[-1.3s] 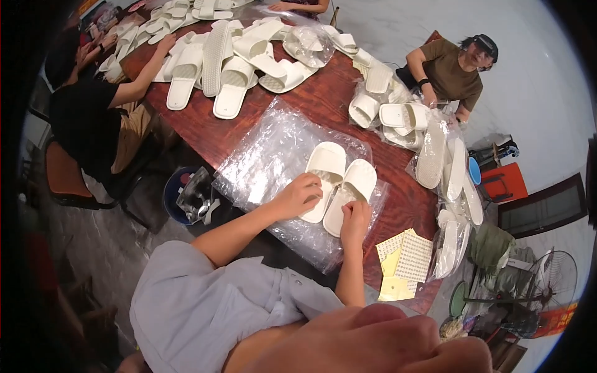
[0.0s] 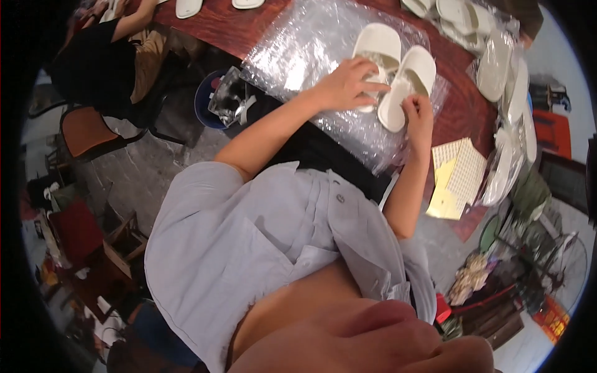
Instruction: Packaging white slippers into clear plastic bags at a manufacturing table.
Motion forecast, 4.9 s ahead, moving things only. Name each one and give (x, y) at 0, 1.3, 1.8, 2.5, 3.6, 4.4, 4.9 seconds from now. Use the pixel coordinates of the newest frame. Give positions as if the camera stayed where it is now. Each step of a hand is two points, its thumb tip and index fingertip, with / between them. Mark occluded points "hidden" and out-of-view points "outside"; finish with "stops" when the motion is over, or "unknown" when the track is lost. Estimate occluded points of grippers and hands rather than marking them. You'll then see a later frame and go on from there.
white slipper: (375, 62) (371, 60) (369, 52) outside hidden hidden hidden
white slipper: (408, 87) (405, 86) (402, 84) outside hidden hidden hidden
white slipper: (457, 13) (457, 13) (457, 13) (457, 13) (457, 13) (458, 19) (505, 40)
left hand: (372, 101)/(387, 90) (368, 101)/(382, 89) (398, 87)/(396, 69) outside (394, 107)/(405, 92) (395, 111)/(406, 95) (398, 110)/(409, 96)
right hand: (406, 102)/(407, 102) (389, 123)/(400, 110) (407, 118)/(413, 108) (403, 122)/(409, 112) (409, 115)/(414, 98) (464, 25)/(465, 26) (505, 41)/(505, 34)

